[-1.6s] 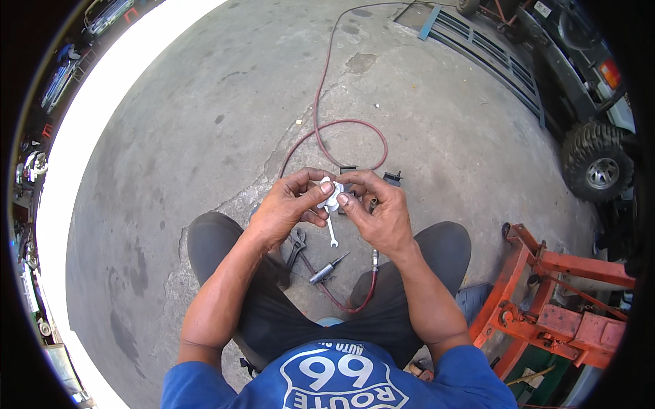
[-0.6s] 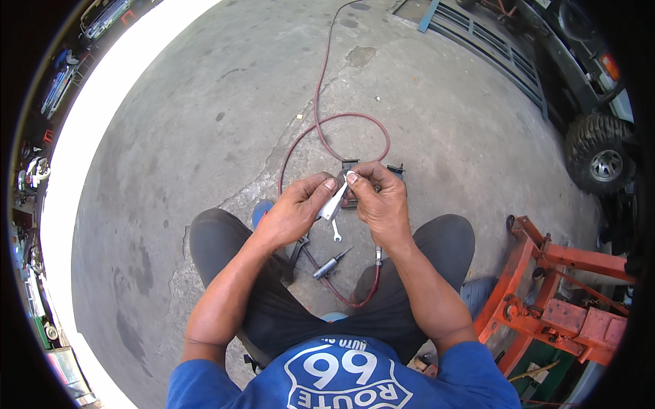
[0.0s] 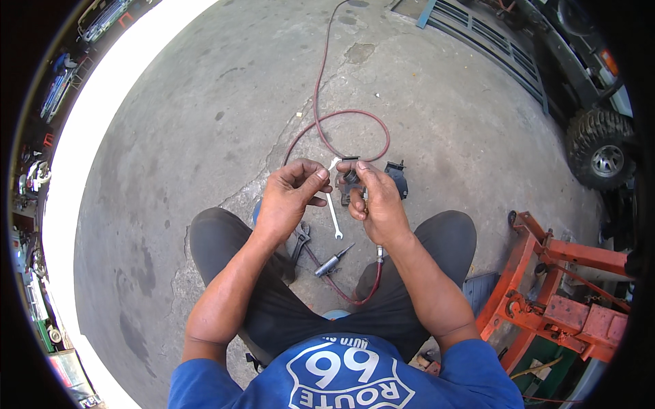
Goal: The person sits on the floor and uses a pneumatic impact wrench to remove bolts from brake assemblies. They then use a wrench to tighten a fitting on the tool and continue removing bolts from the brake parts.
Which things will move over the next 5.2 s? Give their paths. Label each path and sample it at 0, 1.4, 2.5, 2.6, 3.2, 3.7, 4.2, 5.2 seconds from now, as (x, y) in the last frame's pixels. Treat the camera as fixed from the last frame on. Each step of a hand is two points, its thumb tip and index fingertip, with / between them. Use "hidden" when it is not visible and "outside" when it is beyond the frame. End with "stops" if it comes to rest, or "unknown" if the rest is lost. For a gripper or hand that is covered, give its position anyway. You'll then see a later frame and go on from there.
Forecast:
white thread seal tape roll: (316, 184) (311, 188) (307, 188) (306, 186) (305, 183) (297, 178) (299, 178) (307, 176)
short threaded metal bushing: hidden (341, 176) (335, 176) (336, 176) (335, 175) (328, 170) (333, 175) (338, 173)
brass air plug with dark hex base: (365, 195) hidden (353, 213) (354, 213) (354, 215) (359, 195) (357, 203) (353, 219)
left hand: (325, 173)/(327, 176) (332, 183)/(327, 180) (329, 185)/(323, 179) (330, 184)/(323, 178) (331, 183)/(328, 165) (322, 173)/(320, 172) (323, 177)/(320, 172) (330, 179)/(330, 164)
right hand: (354, 169)/(344, 172) (349, 168)/(348, 172) (339, 174)/(333, 169) (340, 173)/(334, 169) (349, 164)/(335, 175) (331, 185)/(334, 165) (330, 188)/(339, 166) (348, 175)/(335, 167)

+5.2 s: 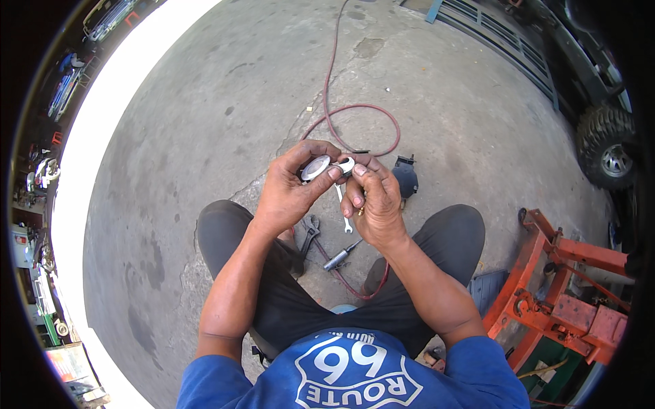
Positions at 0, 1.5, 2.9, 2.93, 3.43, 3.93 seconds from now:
left hand: (338, 171)/(338, 155) (333, 172)/(331, 159) (337, 189)/(326, 165) (337, 188)/(328, 166) (327, 174)/(330, 161) (326, 183)/(330, 169)

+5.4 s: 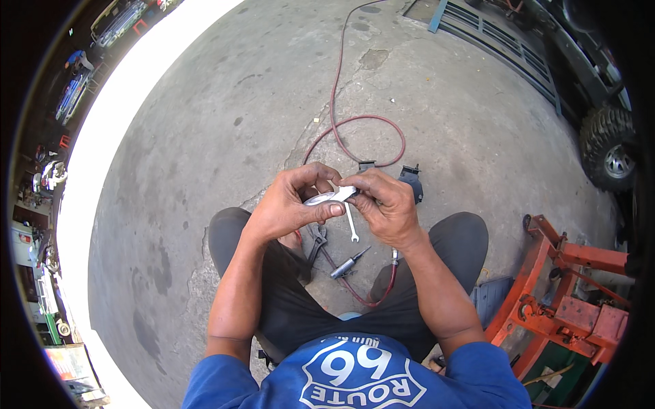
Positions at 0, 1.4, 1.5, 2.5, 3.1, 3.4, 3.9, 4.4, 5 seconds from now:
white thread seal tape roll: (319, 199) (333, 207) (336, 211) hidden (323, 278) stops
silver pneumatic die grinder: (345, 267) (345, 267) (345, 267) (345, 267) (354, 257) (350, 260) (354, 191) (301, 189) (267, 191)
short threaded metal bushing: (349, 191) (369, 194) (370, 197) (472, 167) (461, 173) (445, 179) (400, 181) (334, 199) (335, 197)
left hand: (340, 202)/(336, 193) (353, 209)/(342, 202) (357, 213)/(346, 207) (350, 230)/(340, 227) (354, 272)/(347, 257) (349, 272)/(340, 261) (333, 165)/(345, 173) (298, 162)/(311, 163) (295, 165)/(302, 165)
right hand: (346, 199)/(345, 184) (365, 197)/(364, 181) (371, 200)/(368, 185) (486, 164)/(480, 151) (451, 168)/(459, 164) (428, 180)/(445, 173) (392, 187)/(397, 176) (331, 213)/(337, 192) (332, 209)/(339, 189)

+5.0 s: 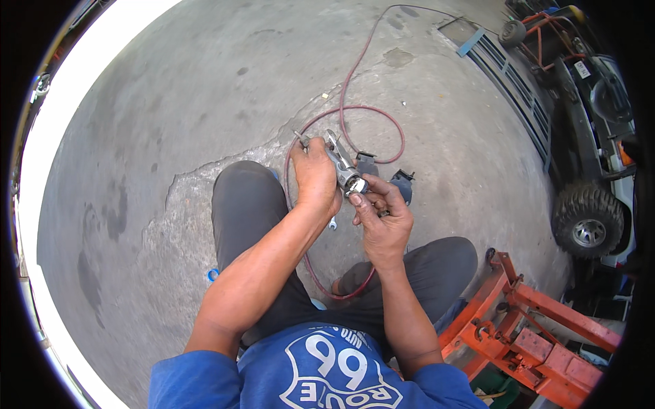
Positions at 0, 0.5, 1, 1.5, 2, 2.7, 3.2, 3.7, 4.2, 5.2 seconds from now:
silver pneumatic die grinder: (339, 167) (326, 163) (364, 175) (374, 178) (428, 197) (460, 216) (441, 207) (425, 207) (426, 206) (432, 220)
short threaded metal bushing: (357, 186) (366, 189) (353, 184) (353, 184) (404, 189) (406, 196) (366, 214) (358, 202) (356, 195) (358, 211)
brass air plug with dark hex base: (383, 213) (387, 214) (394, 214) (402, 214) (410, 214) (400, 230) (393, 242) hidden hidden hidden
left hand: (320, 138)/(325, 140) (331, 134)/(310, 130) (339, 150)/(350, 158) (336, 148)/(346, 157) (354, 136)/(356, 148) (385, 175)/(377, 173) (332, 150)/(345, 158) (324, 150)/(335, 154) (324, 152)/(334, 156) (353, 159)/(369, 173)
right hand: (351, 198)/(363, 179) (354, 198)/(371, 181) (352, 198)/(363, 176) (351, 198)/(363, 181) (420, 192)/(396, 184) (419, 200)/(401, 186) (359, 225)/(381, 208) (353, 215)/(372, 196) (354, 205)/(365, 191) (350, 218)/(365, 186)

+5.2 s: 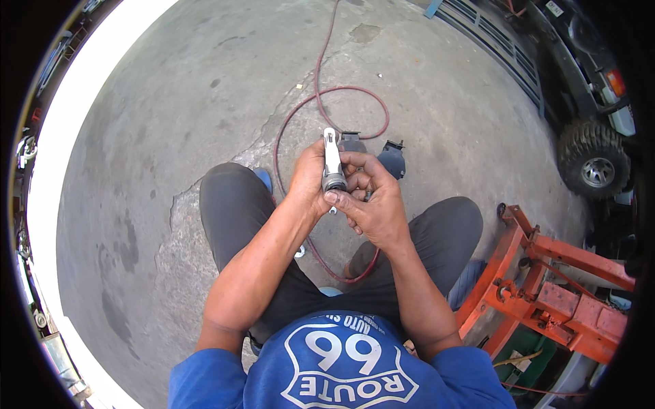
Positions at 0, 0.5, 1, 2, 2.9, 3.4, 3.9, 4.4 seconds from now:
silver pneumatic die grinder: (333, 166) (336, 163) (318, 139) (323, 143) (326, 143) (316, 139) stops
short threaded metal bushing: (335, 188) (343, 179) (342, 170) (338, 154) (341, 156) (341, 156) (345, 165) (344, 164)
brass air plug with dark hex base: hidden hidden hidden (353, 156) (354, 159) (356, 166) (351, 169) (355, 174)
left hand: (325, 139)/(343, 149) (325, 139)/(337, 139) (323, 132)/(335, 136) (294, 124)/(308, 126) (304, 123)/(315, 127) (287, 115)/(296, 120) (290, 106)/(292, 110) (289, 108)/(290, 113)
right hand: (325, 197)/(338, 161) (369, 142)/(375, 129) (322, 112)/(330, 124) (351, 163)/(357, 148) (343, 170)/(355, 152) (348, 173)/(356, 160) (349, 169)/(350, 180) (345, 176)/(355, 177)

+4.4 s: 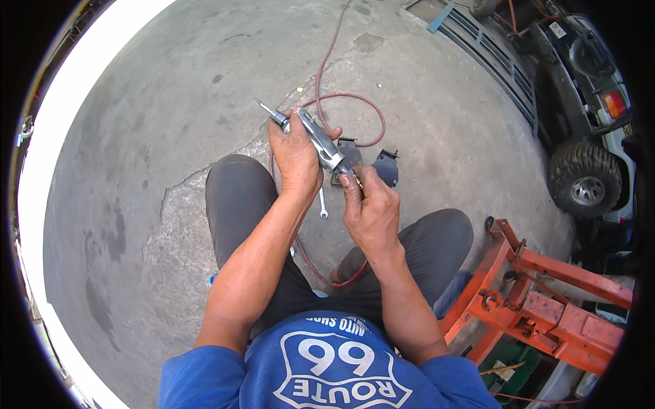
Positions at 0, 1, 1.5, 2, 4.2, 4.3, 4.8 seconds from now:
silver pneumatic die grinder: (315, 140) (317, 141) (322, 144) (319, 144) (337, 285) (325, 251) (234, 142)
short threaded metal bushing: (343, 168) (341, 174) (343, 175) (341, 176) (355, 254) (344, 230) (221, 107)
brass air plug with dark hex base: (354, 178) (345, 180) (353, 186) (344, 182) (357, 248) (356, 210) (218, 91)
left hand: (295, 109)/(294, 114) (303, 105)/(298, 109) (310, 103)/(303, 104) (305, 104)/(299, 105) (346, 298)/(347, 289) (339, 269)/(320, 254) (248, 118)/(244, 134)
right hand: (345, 179)/(354, 181) (340, 179)/(342, 189) (349, 174)/(346, 184) (337, 182)/(341, 188) (346, 255)/(358, 243) (336, 216)/(341, 212) (277, 222)/(290, 224)

